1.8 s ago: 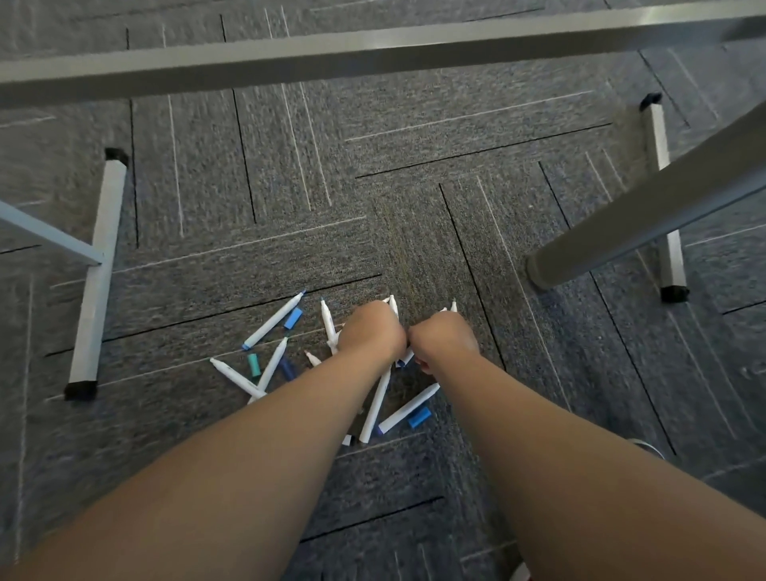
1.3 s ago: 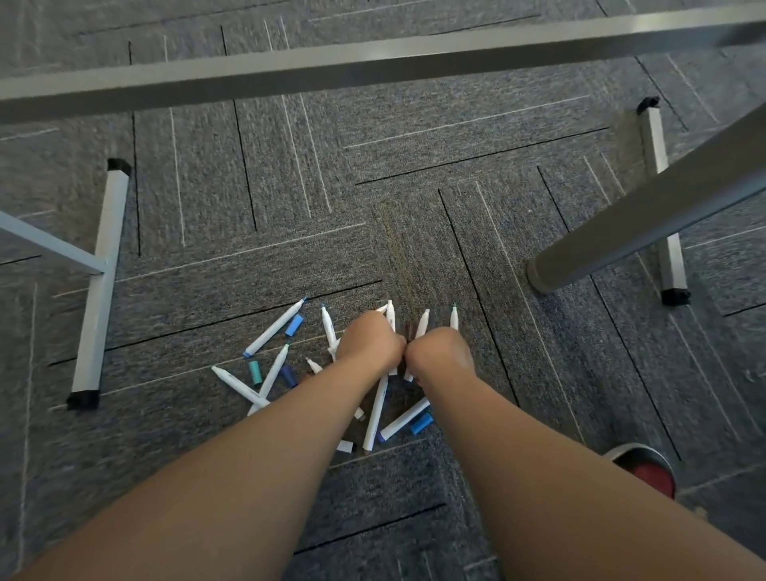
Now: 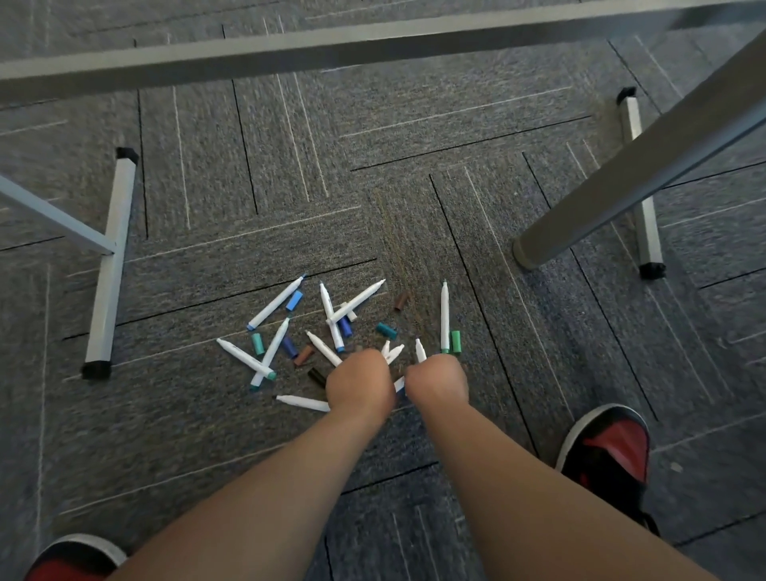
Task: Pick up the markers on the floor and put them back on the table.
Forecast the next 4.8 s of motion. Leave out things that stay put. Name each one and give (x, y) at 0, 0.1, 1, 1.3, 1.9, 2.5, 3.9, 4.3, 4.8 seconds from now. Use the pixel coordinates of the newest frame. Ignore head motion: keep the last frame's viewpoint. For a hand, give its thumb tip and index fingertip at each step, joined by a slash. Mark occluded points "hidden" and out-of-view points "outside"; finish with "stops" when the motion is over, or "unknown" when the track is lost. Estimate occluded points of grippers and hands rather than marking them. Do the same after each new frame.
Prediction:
bunch of white markers: (390, 353) (384, 347) (325, 326) (333, 327) (332, 285) (299, 269) (226, 293) (282, 288) (264, 311)
bunch of white markers: (420, 352) (418, 350) (368, 309) (376, 288) (376, 278) (356, 260) (280, 290) (318, 274) (335, 295)
left hand: (375, 375)/(373, 376) (380, 366)/(372, 373) (328, 348)/(324, 353) (333, 354)/(328, 356) (326, 308)/(322, 305) (311, 281)/(304, 295) (234, 310)/(227, 309) (266, 302)/(266, 297) (282, 327)/(267, 333)
right hand: (414, 368)/(420, 372) (415, 369)/(418, 371) (363, 325)/(369, 325) (363, 301)/(365, 316) (368, 297)/(370, 305) (346, 275)/(352, 278) (272, 304)/(279, 316) (308, 290)/(312, 295) (323, 308)/(336, 312)

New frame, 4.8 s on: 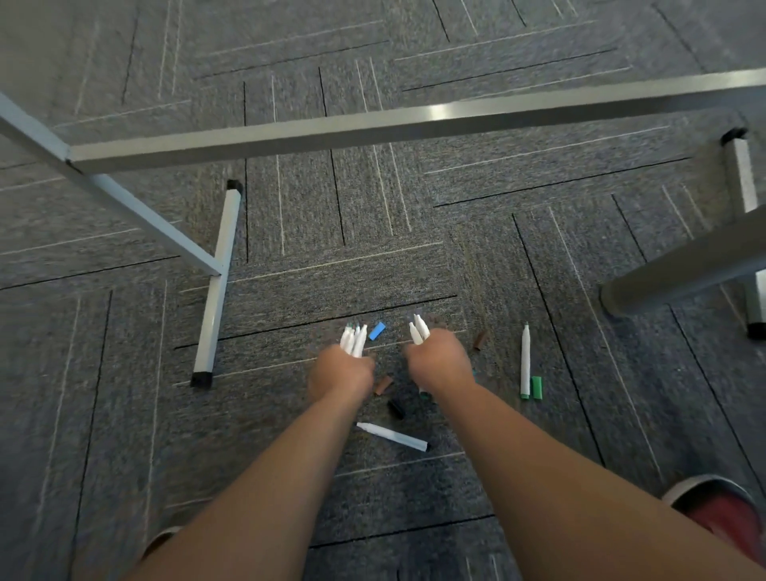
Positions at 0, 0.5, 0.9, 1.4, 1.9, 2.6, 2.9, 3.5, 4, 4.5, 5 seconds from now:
bunch of white markers: (353, 341) (361, 415) (372, 413) (441, 342) (473, 329) (482, 312) hidden hidden hidden hidden hidden
bunch of white markers: (419, 331) (430, 415) (445, 415) (514, 363) (532, 340) (619, 292) hidden hidden hidden hidden hidden
left hand: (368, 358)/(353, 361) (382, 447)/(372, 431) (394, 437)/(382, 442) (454, 359)/(434, 343) (482, 347)/(470, 331) (500, 327)/(501, 320) unknown
right hand: (408, 343)/(418, 347) (434, 437)/(439, 441) (445, 433)/(447, 430) (511, 379)/(514, 381) (527, 356)/(538, 361) (570, 311)/(572, 321) unknown

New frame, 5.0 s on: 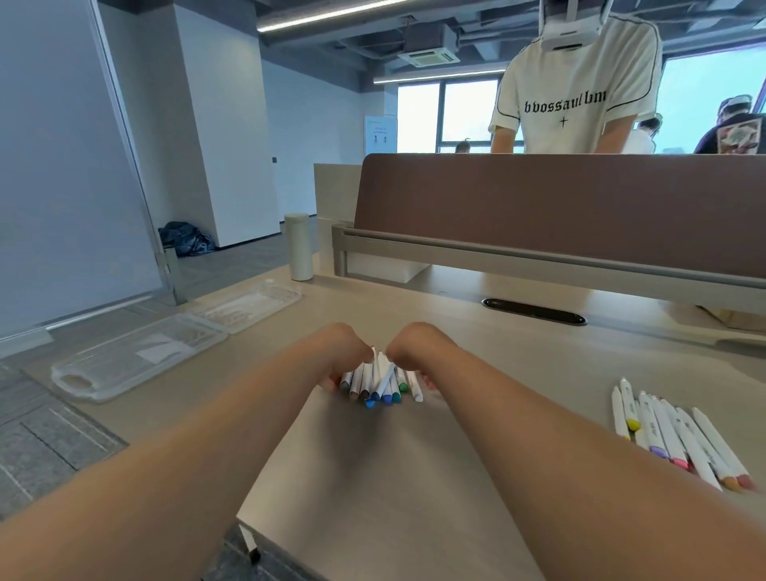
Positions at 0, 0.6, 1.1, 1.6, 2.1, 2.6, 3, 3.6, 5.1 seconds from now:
bunch of white markers: (363, 381) (341, 389) hidden hidden hidden hidden hidden hidden hidden
bunch of white markers: (399, 381) (376, 394) hidden hidden hidden hidden hidden hidden hidden
left hand: (367, 356)/(357, 364) (149, 413)/(152, 429) outside outside outside outside outside outside outside
right hand: (406, 353)/(410, 366) (201, 390)/(216, 411) outside outside outside outside outside outside outside

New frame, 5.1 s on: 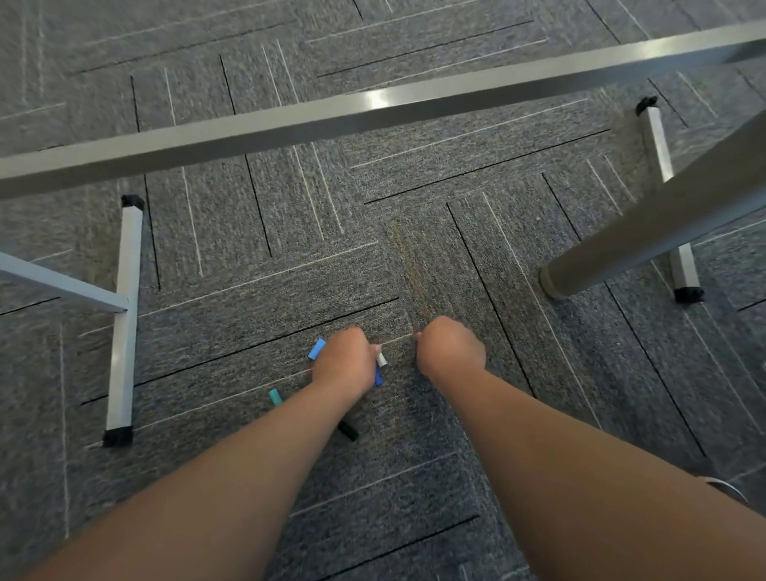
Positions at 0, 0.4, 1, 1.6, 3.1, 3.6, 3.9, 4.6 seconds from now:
handful of marker caps: (341, 365) (359, 354) (310, 379) (316, 407) (293, 407) (254, 400) (264, 404) (314, 346)
handful of marker caps: (438, 345) (426, 344) (379, 378) (376, 393) (347, 396) (337, 388) (336, 381) (349, 353)
left hand: (377, 342)/(364, 363) (372, 341)/(367, 356) (330, 363)/(321, 373) (321, 408)/(331, 398) (302, 408)/(307, 404) (268, 397)/(263, 396) (272, 413)/(280, 416) (303, 356)/(307, 347)
right hand: (432, 338)/(436, 346) (416, 330)/(424, 348) (373, 379)/(373, 360) (389, 401)/(381, 392) (347, 393)/(349, 409) (335, 390)/(337, 404) (337, 384)/(338, 397) (348, 357)/(351, 369)

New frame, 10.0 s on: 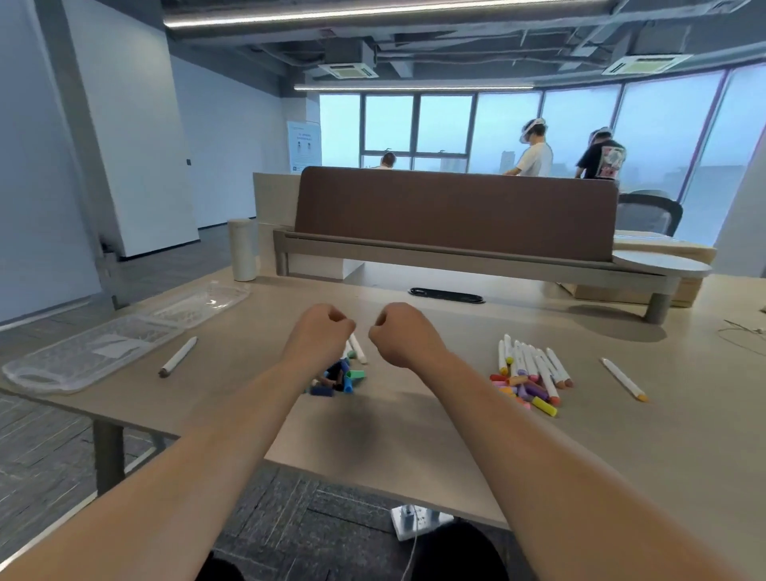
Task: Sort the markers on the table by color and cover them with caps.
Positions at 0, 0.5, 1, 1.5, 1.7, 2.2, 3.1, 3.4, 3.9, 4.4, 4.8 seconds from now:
white marker with orange end: (624, 379) (624, 379) (616, 361) (587, 378) (562, 361) (546, 346) (540, 351) (537, 355) (534, 362) (527, 375) (531, 372)
orange marker cap: (505, 392) (505, 392) (505, 392) (505, 392) (505, 392) (505, 392) (505, 392) (507, 394) (501, 322) (505, 327) (512, 332)
left hand: (349, 317)/(348, 321) (522, 323)/(527, 335) (561, 325)/(559, 337) (541, 350)/(538, 355) (536, 349)/(532, 352) (536, 346)/(533, 346) (507, 386)/(495, 383) (507, 394)/(494, 389) (498, 330)/(503, 320) (502, 325)/(506, 321) (512, 331)/(512, 329)
right hand: (377, 330)/(382, 338) (539, 342)/(540, 353) (631, 372)/(630, 375) (588, 372)/(600, 382) (564, 357)/(571, 365) (544, 344)/(554, 354) (538, 351)/(536, 354) (535, 353)/(533, 356) (531, 353)/(533, 360) (522, 363)/(521, 373) (523, 356)/(521, 368)

